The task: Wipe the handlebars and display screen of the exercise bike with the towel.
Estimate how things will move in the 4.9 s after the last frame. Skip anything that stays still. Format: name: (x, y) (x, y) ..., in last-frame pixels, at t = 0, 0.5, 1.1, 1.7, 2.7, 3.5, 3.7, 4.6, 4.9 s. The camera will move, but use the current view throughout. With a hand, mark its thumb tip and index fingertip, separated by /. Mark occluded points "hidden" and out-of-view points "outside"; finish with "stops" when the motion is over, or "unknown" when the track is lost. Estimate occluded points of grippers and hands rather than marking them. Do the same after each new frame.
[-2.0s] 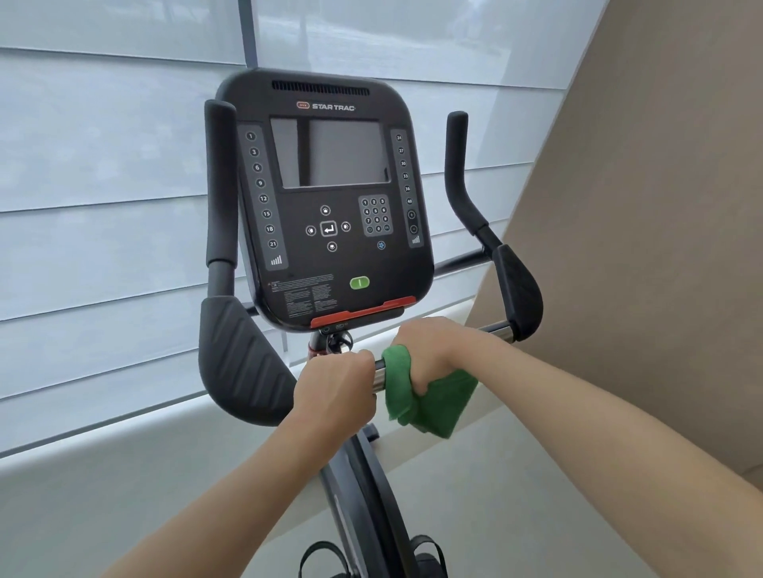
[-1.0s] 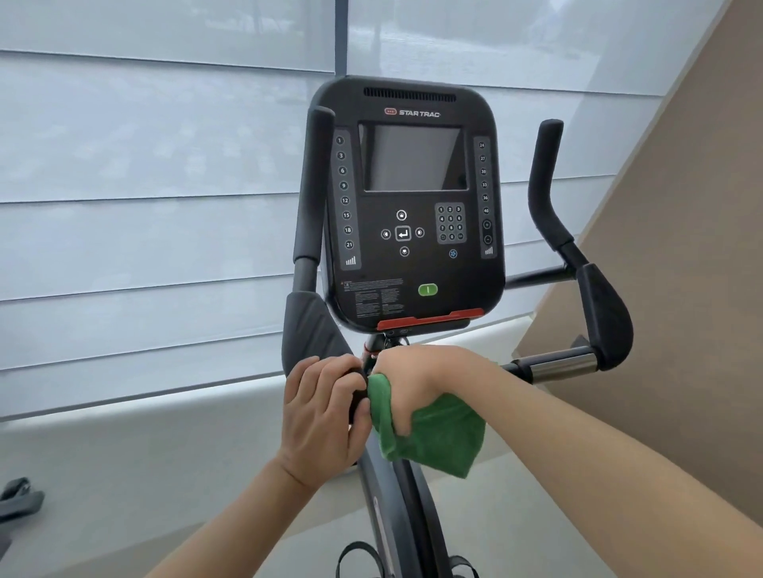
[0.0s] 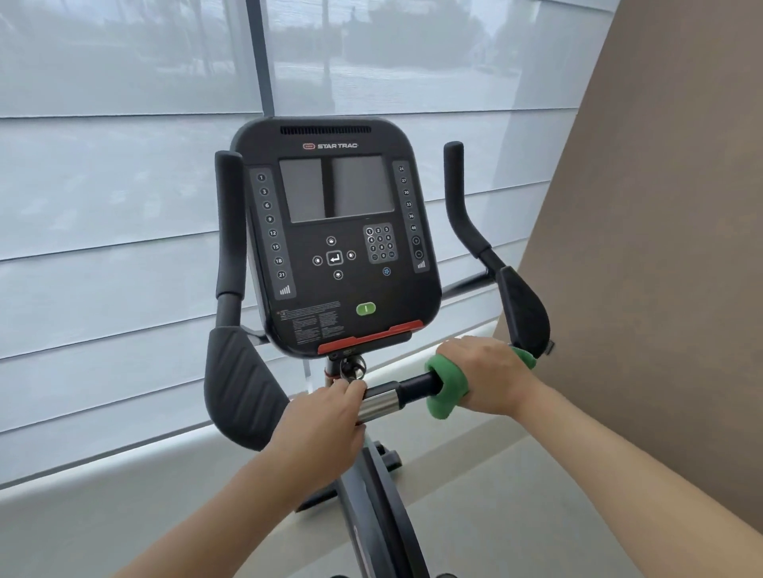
green towel: (451, 384) (478, 372) (395, 400) (306, 436) (287, 550) hidden hidden hidden hidden
left hand: (365, 416)/(364, 396) (346, 416)/(354, 407) (317, 434)/(339, 400) (227, 450)/(246, 386) (199, 527)/(221, 467) unknown
right hand: (444, 381)/(453, 369) (474, 368)/(477, 356) (397, 407)/(398, 389) (305, 452)/(306, 424) (313, 574)/(305, 504) unknown

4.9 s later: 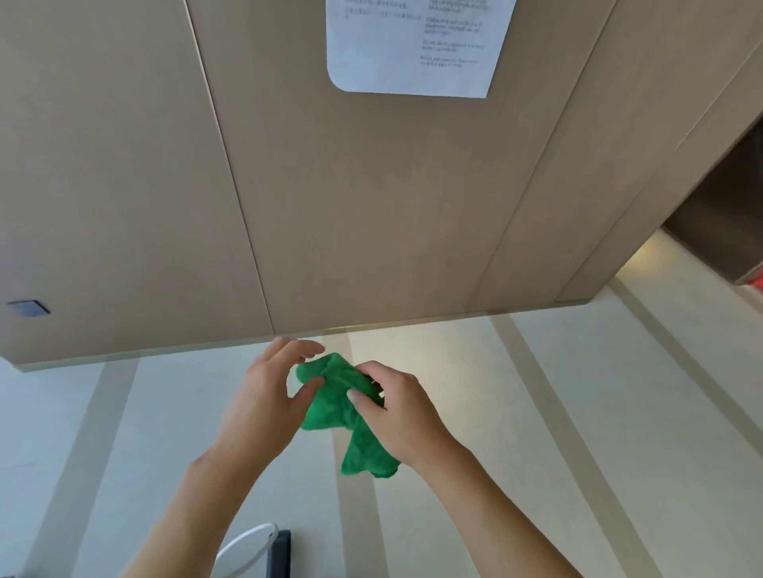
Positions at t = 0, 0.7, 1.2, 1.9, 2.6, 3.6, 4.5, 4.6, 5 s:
green towel: (343, 408) (310, 266) (214, 259) outside outside outside outside outside outside
left hand: (316, 380)/(322, 354) (305, 285)/(299, 252) (213, 262)/(201, 238) outside outside outside outside outside outside
right hand: (355, 387)/(350, 385) (309, 250)/(307, 242) (201, 241)/(194, 238) outside outside outside outside outside outside

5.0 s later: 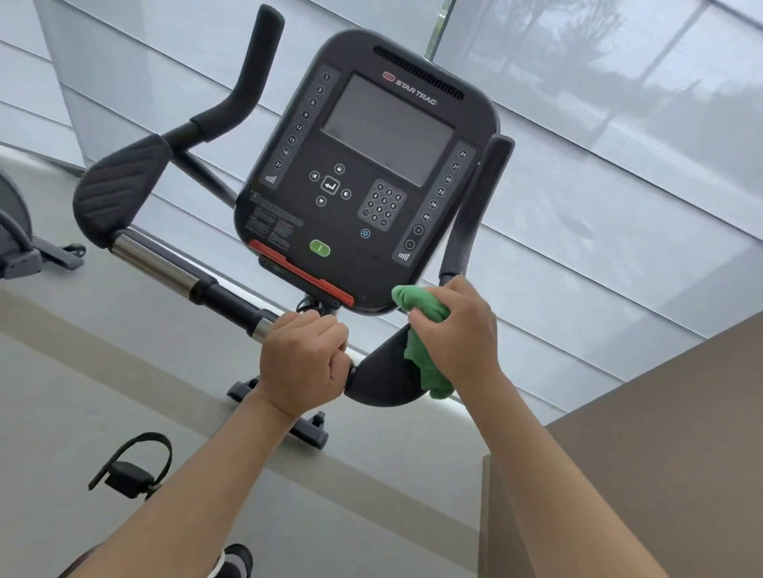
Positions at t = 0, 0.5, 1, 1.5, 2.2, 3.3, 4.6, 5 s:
green towel: (422, 340) (425, 422) (415, 356) (413, 340) (392, 375) (406, 366) (395, 368) (404, 360)
left hand: (331, 340)/(330, 353) (327, 344)/(327, 353) (332, 341)/(329, 353) (330, 340)/(328, 353) (331, 346)/(327, 355) (316, 331)/(317, 346) stops
right hand: (417, 311)/(414, 310) (421, 377)/(414, 354) (385, 322)/(392, 324) (408, 284)/(426, 310) (412, 342)/(394, 309) (366, 312)/(377, 347) (409, 366)/(377, 338) (416, 351)/(390, 325)

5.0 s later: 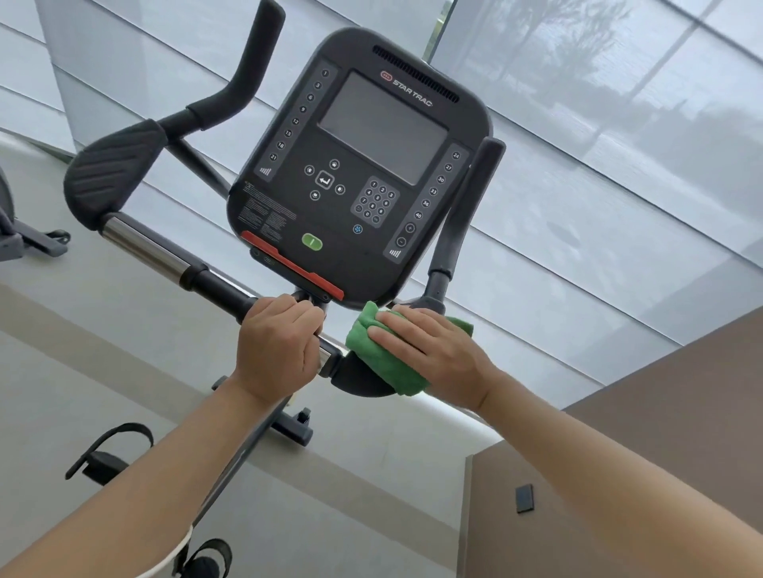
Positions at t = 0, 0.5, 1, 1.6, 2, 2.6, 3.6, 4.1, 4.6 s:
green towel: (391, 353) (392, 369) (485, 281) (476, 194) (484, 181) (475, 196) (448, 282) (445, 236) (439, 283)
left hand: (302, 321)/(307, 333) (312, 318)/(320, 333) (411, 294)/(423, 289) (419, 278)/(414, 294) (419, 279)/(414, 298) (420, 279)/(416, 301) (419, 286)/(413, 306) (407, 300)/(400, 319) (410, 306)/(410, 318)
right hand: (403, 344)/(379, 318) (410, 394)/(380, 347) (496, 298)/(492, 249) (458, 171)/(471, 134) (462, 147)/(469, 148) (453, 163)/(472, 156) (454, 258)/(459, 274) (435, 239)/(439, 232) (431, 286)/(424, 285)

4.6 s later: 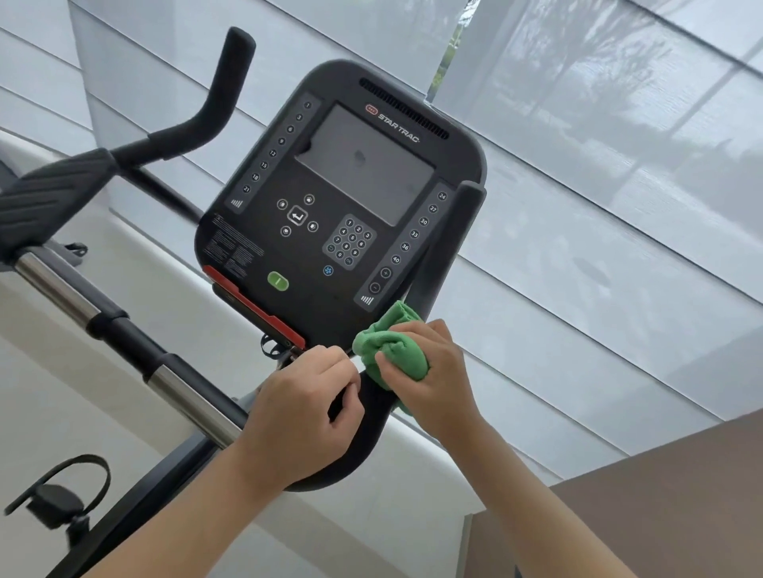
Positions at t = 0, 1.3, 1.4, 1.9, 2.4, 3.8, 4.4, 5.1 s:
green towel: (393, 349) (391, 361) (389, 359) (479, 304) (460, 254) (447, 268) (452, 332) (405, 351)
left hand: (347, 379)/(348, 393) (351, 374)/(347, 389) (351, 377)/(349, 391) (403, 336)/(408, 331) (413, 332)/(421, 329) (378, 358)/(389, 367) (359, 395)/(378, 383) (355, 396)/(376, 383)
right hand: (382, 353)/(376, 350) (396, 354)/(376, 347) (399, 355)/(372, 346) (482, 313)/(481, 264) (463, 246)/(459, 202) (436, 275)/(465, 233) (442, 327)/(452, 288) (383, 333)/(386, 334)

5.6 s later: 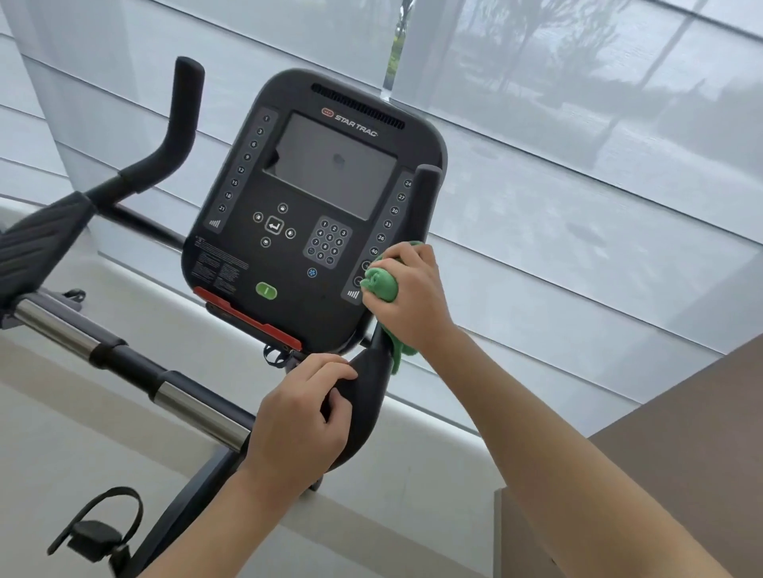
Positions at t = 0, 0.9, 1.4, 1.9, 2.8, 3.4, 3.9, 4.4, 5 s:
green towel: (386, 290) (372, 323) (375, 340) (336, 350) (385, 387) (353, 382) (338, 401) (356, 409) (294, 409)
left hand: (334, 392)/(354, 379) (274, 388)/(289, 402) (274, 393)/(281, 406) (238, 395)/(238, 420) (243, 406)/(237, 421) (247, 405)/(241, 419) (244, 406)/(238, 421) (243, 406)/(238, 421) (237, 398)/(234, 418)
right hand: (366, 290)/(372, 283) (351, 322)/(361, 311) (321, 334)/(350, 324) (304, 370)/(334, 369) (409, 388)/(347, 356) (345, 344)/(320, 327) (300, 404)/(310, 378) (282, 390)/(328, 381) (268, 403)/(288, 411)

